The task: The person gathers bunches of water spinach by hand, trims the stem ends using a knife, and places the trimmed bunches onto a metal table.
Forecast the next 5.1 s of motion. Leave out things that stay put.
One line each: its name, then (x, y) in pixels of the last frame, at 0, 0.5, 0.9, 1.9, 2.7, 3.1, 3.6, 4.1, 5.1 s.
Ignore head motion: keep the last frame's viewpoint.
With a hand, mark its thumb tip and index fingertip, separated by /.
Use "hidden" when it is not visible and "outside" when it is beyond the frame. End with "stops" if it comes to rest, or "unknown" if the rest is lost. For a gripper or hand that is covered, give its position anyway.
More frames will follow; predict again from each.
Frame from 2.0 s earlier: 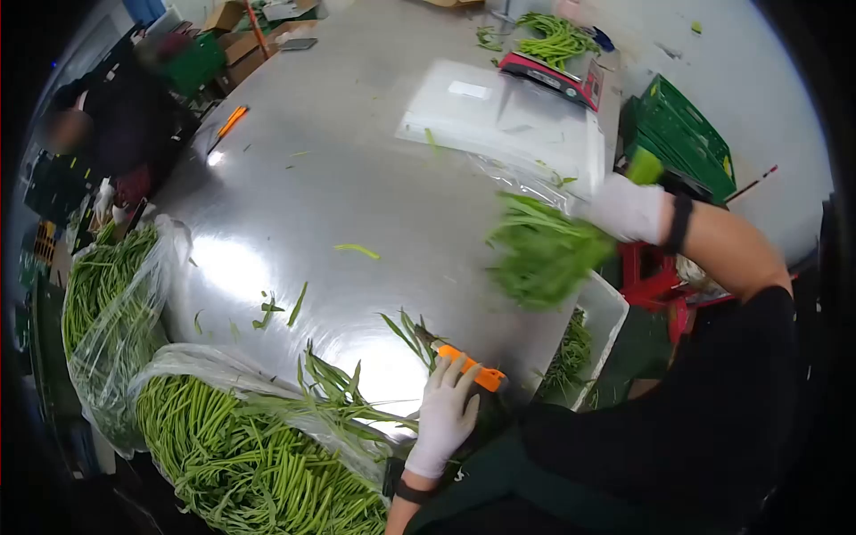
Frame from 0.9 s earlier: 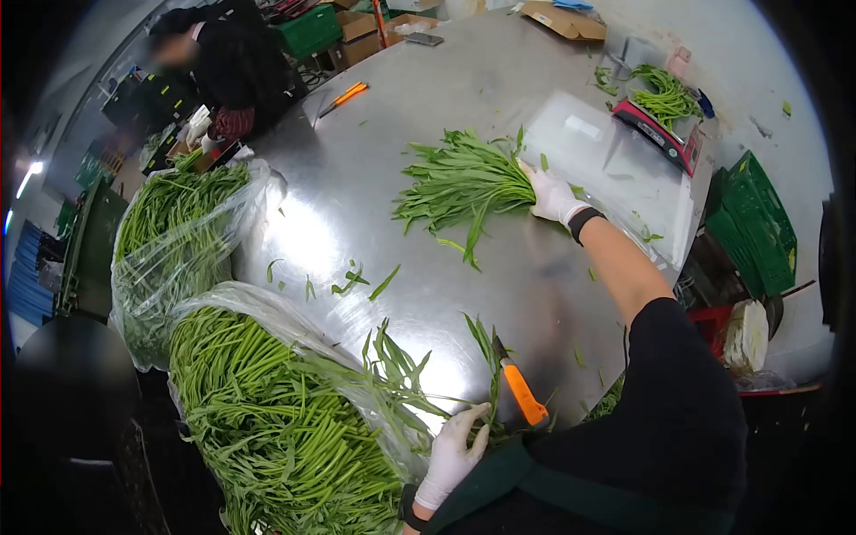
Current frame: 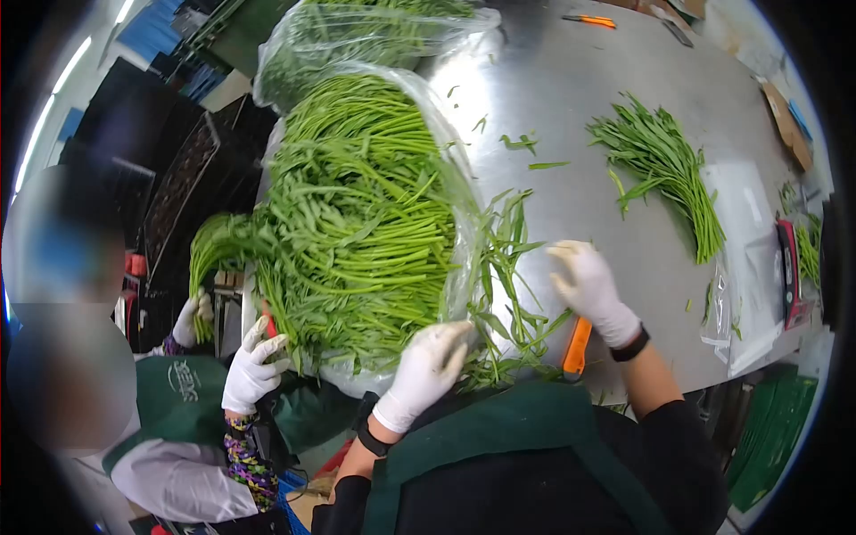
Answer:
long-stemmed bunch of water spinach: hidden (350, 240) (297, 216) (338, 261) (318, 313) (329, 302) (298, 343) (324, 312) (351, 308)
left hand: (464, 347)/(468, 326) (422, 362)/(420, 342) (415, 366)/(412, 345) (403, 345)/(406, 329) (351, 340)/(373, 329) (368, 340)/(390, 320) (346, 346)/(367, 335) (367, 328)/(386, 317) (385, 338)/(411, 323)
right hand: (558, 275)/(555, 249) (405, 243)/(385, 213) (377, 226)/(370, 193) (402, 320)/(404, 313) (382, 328)/(387, 315) (379, 357)/(383, 356) (427, 287)/(430, 279) (415, 304)/(425, 288) (406, 348)/(411, 350)

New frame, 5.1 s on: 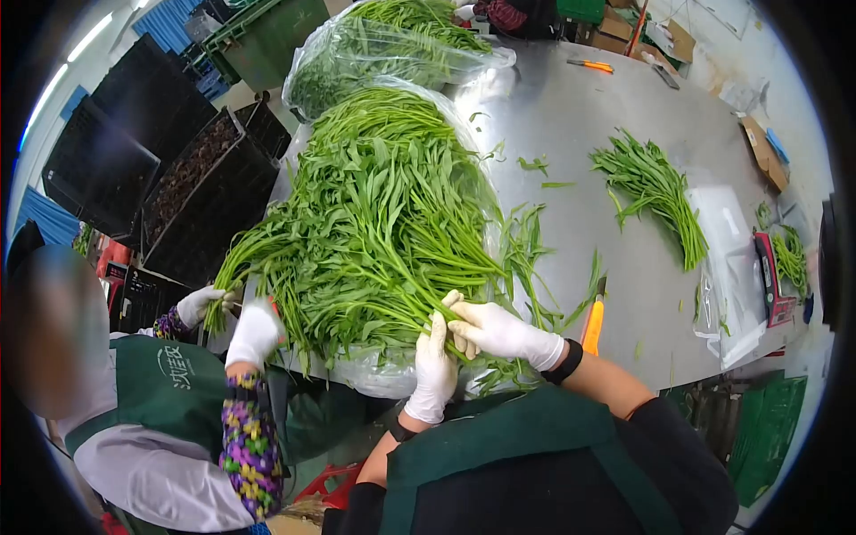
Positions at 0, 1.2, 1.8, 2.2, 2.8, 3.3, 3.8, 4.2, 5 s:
long-stemmed bunch of water spinach: (397, 284) (390, 294) (389, 292) (394, 291) (407, 291) (416, 283) (413, 278) (422, 274) (377, 309)
left hand: (434, 312)/(456, 301) (425, 325)/(446, 325) (401, 327)/(420, 335) (409, 332)/(421, 345) (431, 324)/(453, 334) (459, 335)/(467, 336) (462, 335)/(465, 329) (459, 333)/(454, 322) (450, 341)/(452, 327)
right hand: (451, 324)/(452, 329) (422, 299)/(409, 279) (504, 365)/(510, 348) (409, 299)/(418, 312) (449, 287)/(459, 292) (438, 331)/(421, 304) (442, 331)/(438, 325) (440, 334)/(440, 328) (458, 372)/(466, 361)

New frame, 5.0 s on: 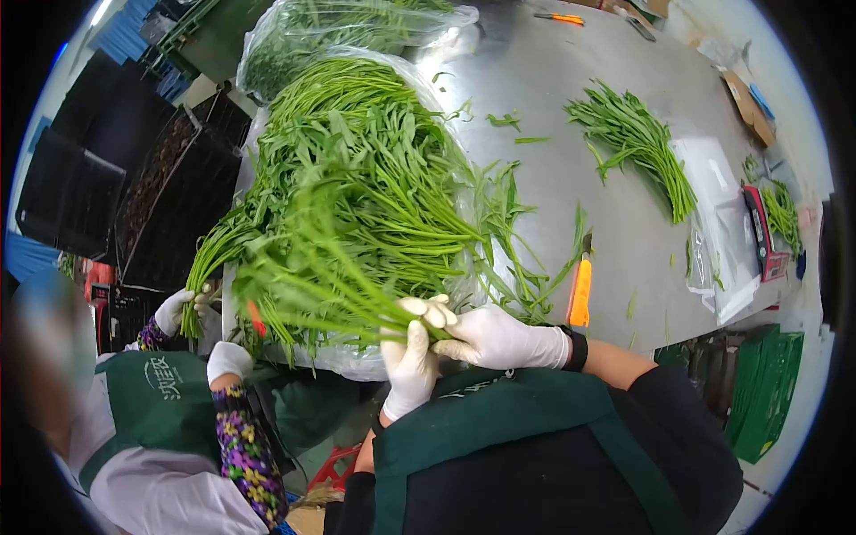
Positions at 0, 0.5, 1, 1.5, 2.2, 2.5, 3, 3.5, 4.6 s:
long-stemmed bunch of water spinach: (341, 294) (311, 332) (341, 310) (344, 298) (341, 302) (332, 298) (335, 298) (279, 328) (318, 333)
left hand: (421, 322)/(422, 306) (374, 318)/(393, 315) (393, 306)/(413, 306) (403, 292)/(418, 276) (392, 306)/(410, 289) (384, 308)/(391, 283) (380, 299)/(389, 286) (346, 317)/(351, 302) (366, 325)/(372, 315)
right hand: (437, 352)/(446, 338) (442, 268)/(444, 254) (452, 240)/(460, 236) (445, 297)/(445, 295) (405, 304)/(412, 303) (457, 249)/(460, 236) (443, 270)/(442, 253) (448, 268)/(448, 263) (402, 307)/(402, 293)

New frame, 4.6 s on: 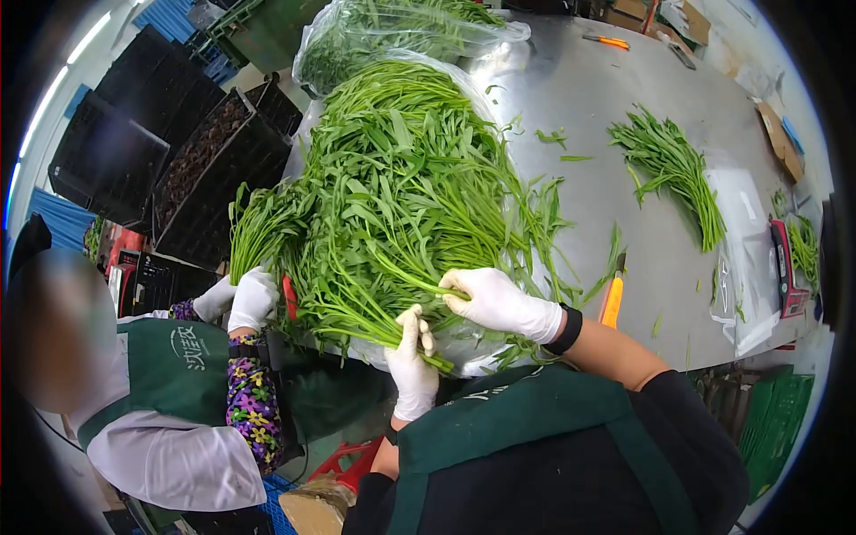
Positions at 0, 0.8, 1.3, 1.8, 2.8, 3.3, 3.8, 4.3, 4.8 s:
long-stemmed bunch of water spinach: (361, 318) (362, 300) (382, 303) (368, 309) (414, 289) (408, 289) (368, 297) (380, 282) (400, 275)
left hand: (410, 315)/(416, 307) (399, 296)/(406, 295) (422, 307)/(438, 306) (408, 309)/(421, 307) (474, 323)/(473, 322) (452, 336)/(458, 337) (419, 315)/(424, 309) (435, 288)/(438, 281) (452, 286)/(453, 287)
right hand: (447, 301)/(448, 289) (505, 336)/(504, 317) (466, 336)/(476, 330) (512, 284)/(518, 274) (467, 307)/(474, 306) (521, 224)/(523, 228) (485, 231)/(490, 220) (495, 259)/(498, 247) (481, 299)/(488, 290)

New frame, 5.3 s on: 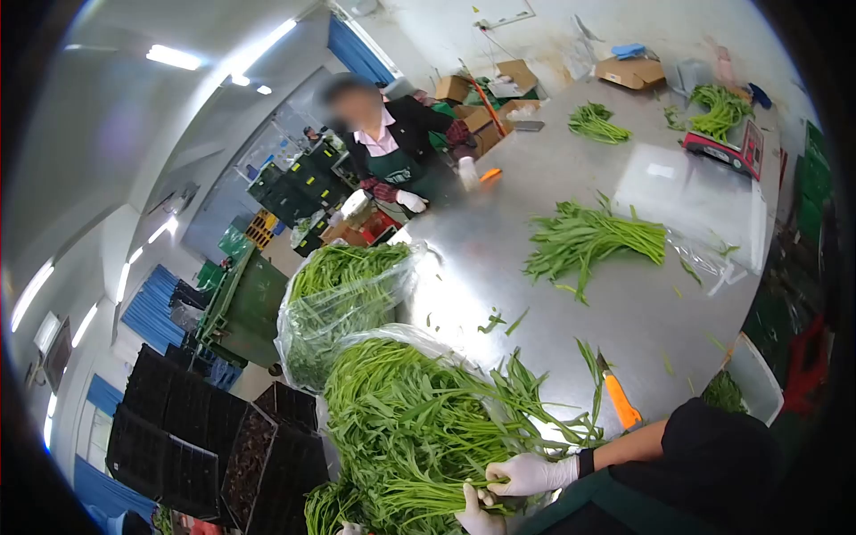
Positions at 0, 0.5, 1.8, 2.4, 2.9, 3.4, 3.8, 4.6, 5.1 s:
long-stemmed bunch of water spinach: (425, 498) (437, 506) (419, 500) (422, 509) (442, 514) (407, 527) (413, 506) (416, 509) (420, 514)
left hand: (467, 485)/(474, 489) (479, 486)/(486, 491) (441, 486)/(448, 472) (447, 498)/(451, 491) (485, 508)/(485, 504) (439, 501)/(437, 500) (442, 487)/(442, 476) (439, 496)/(444, 489) (444, 504)/(451, 499)
right hand: (491, 489)/(494, 480) (488, 477)/(490, 467) (501, 468)/(508, 463) (529, 442)/(528, 432) (459, 444)/(466, 435) (458, 449)/(446, 432) (468, 488)/(444, 472) (492, 492)/(492, 483) (482, 428)/(479, 414)

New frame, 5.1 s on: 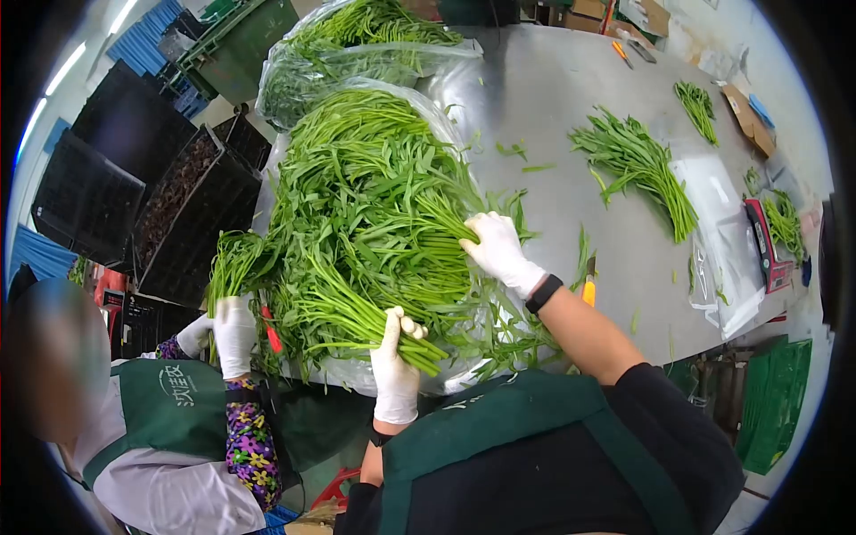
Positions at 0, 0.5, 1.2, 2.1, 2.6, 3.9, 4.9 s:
long-stemmed bunch of water spinach: (354, 314) (356, 311) (360, 313) (368, 312) (379, 311) (375, 304) (399, 290)
left hand: (389, 314)/(399, 311) (400, 308)/(403, 304) (406, 305)/(407, 303) (417, 309)/(419, 304) (431, 317)/(429, 311) (438, 320)/(426, 307) (432, 294)/(434, 284)
right hand: (462, 244)/(467, 228) (479, 243)/(469, 245) (462, 294)/(452, 278) (438, 288)/(425, 304) (438, 323)/(439, 316) (422, 318)/(422, 293) (475, 325)/(481, 327)

